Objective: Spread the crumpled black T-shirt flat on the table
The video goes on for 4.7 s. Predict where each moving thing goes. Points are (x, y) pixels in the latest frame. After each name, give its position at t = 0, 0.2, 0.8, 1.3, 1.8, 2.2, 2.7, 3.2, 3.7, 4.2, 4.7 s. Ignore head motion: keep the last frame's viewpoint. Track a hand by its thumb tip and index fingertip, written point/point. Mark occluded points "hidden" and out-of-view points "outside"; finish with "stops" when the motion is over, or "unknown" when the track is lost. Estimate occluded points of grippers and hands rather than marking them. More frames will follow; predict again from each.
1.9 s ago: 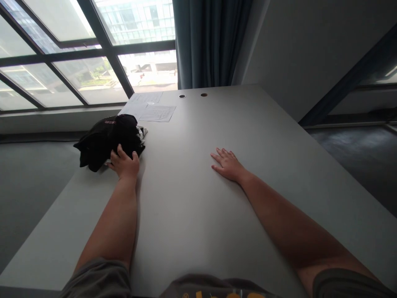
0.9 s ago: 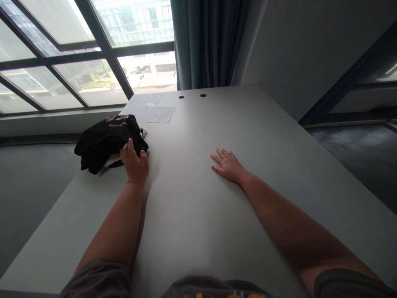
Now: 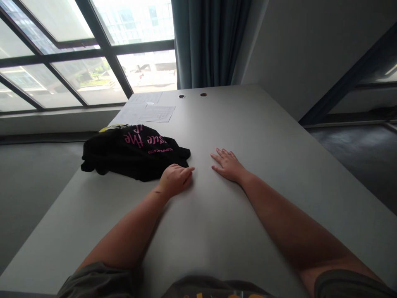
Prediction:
black T-shirt with pink lettering: (133, 152) (142, 164) (143, 169) (143, 169) (144, 170) (145, 170) (147, 169) (153, 167) (154, 167) (154, 168) (155, 171)
left hand: (188, 172)/(191, 167) (205, 189)/(210, 184) (176, 163)/(174, 153) (176, 164)/(175, 154) (177, 163)/(176, 162) (177, 162)/(177, 163) (179, 163)/(179, 165) (181, 165)/(182, 164) (185, 170)/(188, 160) (185, 170)/(186, 164) (186, 173)/(188, 168)

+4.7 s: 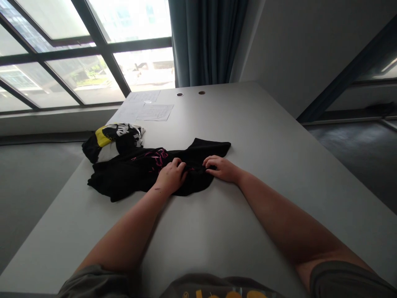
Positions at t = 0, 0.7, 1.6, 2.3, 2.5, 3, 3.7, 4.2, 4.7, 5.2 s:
black T-shirt with pink lettering: (154, 170) (154, 170) (153, 171) (167, 163) (168, 164) (168, 164) (173, 165) (175, 170) (181, 170) (195, 176)
left hand: (185, 172)/(186, 166) (182, 162)/(184, 159) (179, 166)/(178, 158) (174, 164)/(172, 153) (174, 164)/(172, 153) (174, 164)/(172, 153) (174, 163)/(172, 154) (164, 156)/(162, 147) (178, 165)/(176, 168) (199, 186)/(191, 191)
right hand: (207, 171)/(208, 172) (192, 199)/(184, 183) (210, 167)/(211, 167) (227, 151)/(223, 147) (206, 169)/(200, 166) (199, 175)/(195, 178) (195, 183)/(204, 186) (199, 196)/(212, 199) (223, 163)/(230, 170) (230, 153)/(236, 156)

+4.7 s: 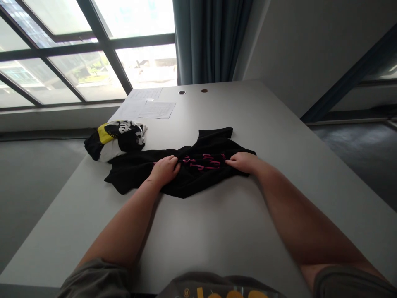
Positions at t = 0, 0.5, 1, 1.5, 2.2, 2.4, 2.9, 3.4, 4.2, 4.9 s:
black T-shirt with pink lettering: (183, 168) (197, 174) (199, 179) (199, 181) (203, 186) (207, 192) (197, 200) (198, 196) (194, 177) (195, 177)
left hand: (179, 163)/(177, 166) (201, 185)/(193, 189) (202, 175)/(204, 168) (199, 173)/(201, 166) (207, 185)/(209, 183) (212, 197)/(214, 198) (190, 165)/(193, 160) (183, 166)/(177, 166) (143, 148)/(145, 151) (179, 169)/(183, 170)
right hand: (225, 161)/(232, 168) (232, 152)/(238, 155) (218, 158)/(216, 154) (209, 164)/(217, 170) (214, 163)/(212, 162) (211, 168)/(208, 159) (205, 188)/(194, 188) (220, 171)/(223, 172) (230, 160)/(224, 152) (216, 164)/(210, 159)

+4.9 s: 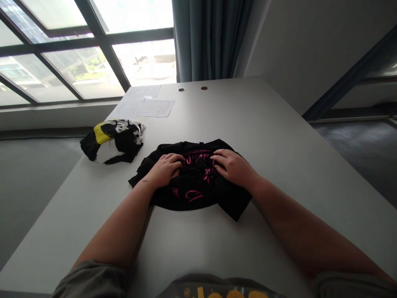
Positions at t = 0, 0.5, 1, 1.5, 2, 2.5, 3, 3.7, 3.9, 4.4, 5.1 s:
black T-shirt with pink lettering: (194, 178) (197, 183) (201, 197) (201, 196) (204, 189) (204, 192) (204, 192) (205, 190) (205, 190) (205, 189) (204, 179)
left hand: (178, 170)/(183, 170) (187, 181)/(180, 188) (187, 164)/(188, 165) (192, 170)/(194, 160) (198, 157)/(195, 148) (199, 164)/(196, 168) (186, 154)/(194, 146) (178, 146)/(177, 146) (173, 143)/(172, 143) (172, 142)/(169, 146) (164, 139)/(161, 143)
right hand: (216, 165)/(210, 159) (214, 182)/(214, 183) (216, 162)/(219, 163) (219, 164)/(221, 163) (218, 157)/(221, 158) (218, 161)/(223, 166) (226, 154)/(228, 154) (234, 155)/(234, 147) (230, 158)/(229, 151) (245, 165)/(244, 164) (247, 153)/(253, 158)

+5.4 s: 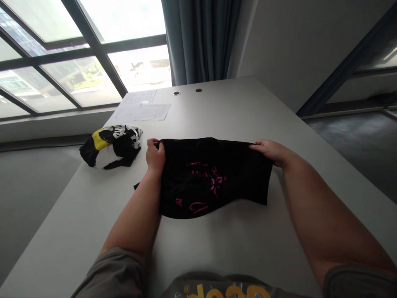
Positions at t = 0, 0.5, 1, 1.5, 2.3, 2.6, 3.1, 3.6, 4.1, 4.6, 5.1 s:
left hand: (160, 143)/(157, 142) (178, 150)/(178, 148) (189, 160)/(186, 144) (193, 164)/(189, 148) (195, 161)/(197, 151) (197, 163)/(197, 163) (199, 166)/(196, 166) (192, 155)/(191, 150) (192, 156)/(188, 146) (189, 154)/(186, 147) (188, 150)/(184, 143)
right hand: (247, 147)/(250, 150) (239, 150)/(239, 145) (218, 158)/(215, 150) (222, 162)/(220, 163) (217, 155)/(215, 150) (216, 157)/(215, 148) (216, 158)/(215, 149) (216, 158)/(214, 149) (216, 159)/(214, 148) (216, 158)/(218, 145) (221, 152)/(224, 142)

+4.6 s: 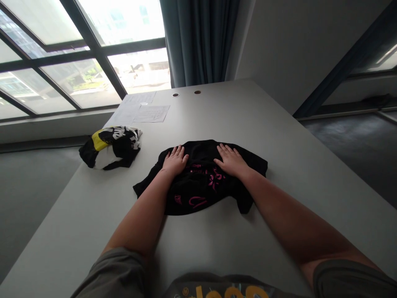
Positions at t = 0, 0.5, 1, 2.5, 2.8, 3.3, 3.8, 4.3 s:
black T-shirt with pink lettering: (202, 176) (201, 174) (200, 169) (201, 164) (198, 164) (200, 167) (210, 187) (209, 187)
left hand: (188, 155)/(186, 148) (187, 151)/(183, 144) (186, 146)/(180, 138) (172, 143)/(173, 142) (176, 192)/(177, 184) (174, 190)/(171, 194) (183, 191)/(187, 191) (192, 188)/(200, 188)
right hand: (215, 159)/(217, 146) (220, 153)/(223, 143) (216, 145)/(220, 136) (212, 186)/(205, 179) (213, 182)/(208, 181) (221, 181)/(217, 179) (240, 168)/(230, 170) (214, 178)/(211, 170)

